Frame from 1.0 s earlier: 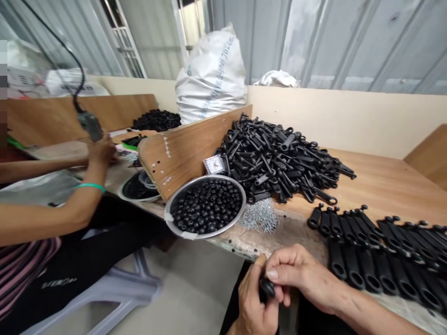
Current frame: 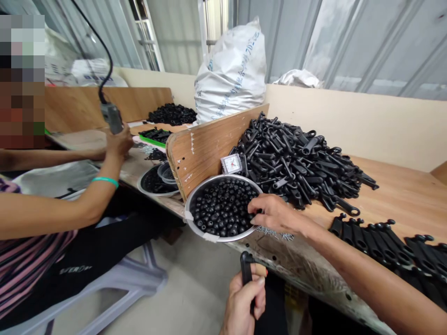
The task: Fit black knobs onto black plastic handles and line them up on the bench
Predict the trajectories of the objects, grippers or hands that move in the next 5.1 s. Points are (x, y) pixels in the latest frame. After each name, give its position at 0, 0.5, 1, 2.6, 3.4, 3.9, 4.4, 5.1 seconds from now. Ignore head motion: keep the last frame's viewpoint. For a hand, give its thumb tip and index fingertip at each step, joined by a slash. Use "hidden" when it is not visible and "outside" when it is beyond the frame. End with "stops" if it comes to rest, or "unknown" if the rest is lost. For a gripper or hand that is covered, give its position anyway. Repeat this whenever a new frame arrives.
black plastic handle: (247, 274) (310, 293) (338, 306) (329, 304) (312, 281) (303, 269) (275, 276) (278, 284)
black round knob: hidden (347, 291) hidden (354, 312) (332, 285) (321, 273) (282, 261) (283, 263)
left hand: (260, 276)/(264, 274) (335, 298)/(332, 290) (366, 321)/(354, 308) (325, 305)/(325, 289) (309, 265)/(309, 262) (306, 280)/(310, 274) (292, 284)/(294, 283) (294, 293)/(298, 290)
right hand: (255, 221)/(249, 217) (355, 302)/(342, 290) (377, 333)/(365, 329) (363, 316)/(357, 313) (351, 256)/(330, 224) (313, 230)/(306, 228) (304, 216)/(302, 215) (305, 217)/(305, 213)

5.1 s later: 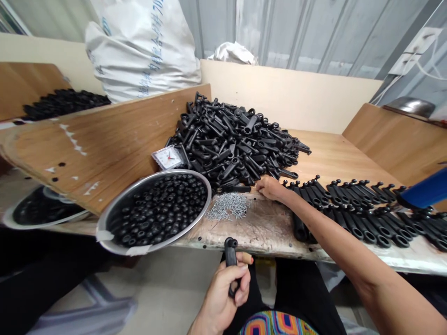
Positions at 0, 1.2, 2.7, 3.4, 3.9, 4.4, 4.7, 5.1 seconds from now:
black plastic handle: (231, 263) (248, 251) (291, 230) (288, 226) stops
black round knob: (235, 243) (255, 233) hidden hidden hidden hidden hidden hidden
black plastic handle: (239, 189) (239, 189) (239, 189) (239, 189) (233, 188) (238, 296) (223, 274) (217, 266)
left hand: (245, 265)/(249, 261) (266, 253)/(264, 255) (287, 259)/(285, 256) (288, 241)/(290, 234) (257, 244)/(262, 248) (236, 267)/(264, 312) (236, 273)/(242, 265) (228, 264)/(235, 258)
right hand: (256, 193)/(257, 190) (271, 233)/(269, 241) (291, 214)/(291, 214) (276, 199)/(275, 200) (248, 189)/(249, 189) (254, 281)/(243, 265) (256, 208)/(250, 208) (218, 193)/(213, 195)

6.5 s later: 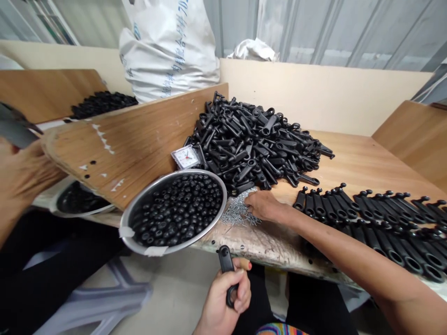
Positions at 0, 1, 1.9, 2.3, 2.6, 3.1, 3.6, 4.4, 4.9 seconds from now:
black plastic handle: (228, 273) (232, 273) (220, 272) (238, 282) (263, 288) (278, 291) (283, 292) (260, 286) (258, 289)
black round knob: hidden hidden hidden (255, 254) (290, 286) (318, 301) (309, 298) (263, 259) (259, 258)
left hand: (243, 271)/(247, 268) (247, 273)/(252, 270) (229, 271)/(236, 266) (254, 285)/(258, 284) (284, 300)/(285, 315) (302, 298)/(297, 306) (301, 298)/(297, 315) (274, 294)/(277, 284) (271, 289)/(272, 288)
right hand: (251, 208)/(250, 209) (277, 224)/(278, 230) (205, 215)/(208, 213) (257, 263)/(248, 257) (295, 296)/(286, 285) (321, 313)/(310, 299) (313, 306)/(304, 300) (274, 239)/(275, 242) (266, 255)/(261, 254)

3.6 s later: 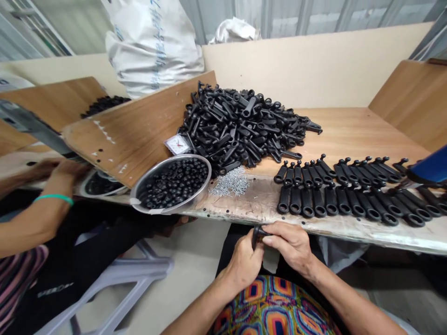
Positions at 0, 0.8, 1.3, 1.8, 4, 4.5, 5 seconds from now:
black plastic handle: (255, 238) (238, 236) (236, 237) (234, 237) (270, 201) stops
black round knob: (265, 234) (246, 220) (243, 218) (241, 218) (275, 185) stops
black plastic handle: (292, 155) (292, 155) (292, 155) (292, 155) (285, 150) (195, 237) (186, 241)
left hand: (265, 239)/(263, 251) (247, 239)/(251, 234) (244, 236)/(245, 235) (244, 234)/(238, 246) (232, 208)/(244, 204) (202, 223)/(208, 216) (195, 230)/(204, 224)
right hand: (266, 238)/(260, 235) (253, 204)/(254, 207) (238, 211)/(234, 211) (236, 212)/(230, 211) (287, 159)/(289, 159) (204, 218)/(203, 219) (172, 179)/(180, 179)

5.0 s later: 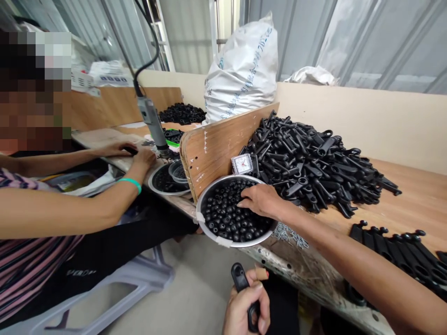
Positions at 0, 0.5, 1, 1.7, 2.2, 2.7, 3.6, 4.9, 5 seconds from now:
black plastic handle: (245, 293) (269, 325) outside outside outside outside (319, 323) outside outside
black round knob: hidden (271, 224) (310, 265) outside outside outside (317, 303) hidden hidden
left hand: (259, 281)/(266, 275) (277, 297)/(282, 291) outside/(342, 305) outside/(367, 333) outside/(354, 323) outside/(345, 320) (331, 332)/(332, 322) outside outside
right hand: (241, 203)/(245, 203) (272, 230)/(266, 224) outside outside outside outside (337, 252)/(332, 254) (361, 310)/(353, 323) (371, 318)/(362, 329)

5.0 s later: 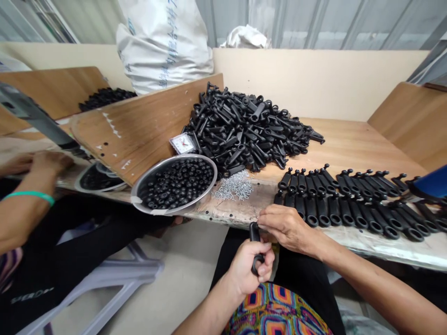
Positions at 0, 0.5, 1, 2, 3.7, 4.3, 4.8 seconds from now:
black plastic handle: (256, 246) (261, 245) (257, 242) (263, 210) (266, 206) stops
black plastic handle: hidden hidden hidden hidden (277, 156) (193, 232) (204, 230)
left hand: (271, 245)/(267, 254) (280, 246)/(269, 256) (272, 242)/(269, 247) (258, 221)/(261, 220) (249, 213)/(251, 204) (203, 223)/(208, 219) (212, 227)/(219, 222)
right hand: (265, 225)/(265, 234) (269, 225)/(262, 226) (258, 224)/(253, 222) (265, 194)/(261, 193) (283, 151)/(281, 154) (216, 169)/(214, 174) (207, 168)/(206, 171)

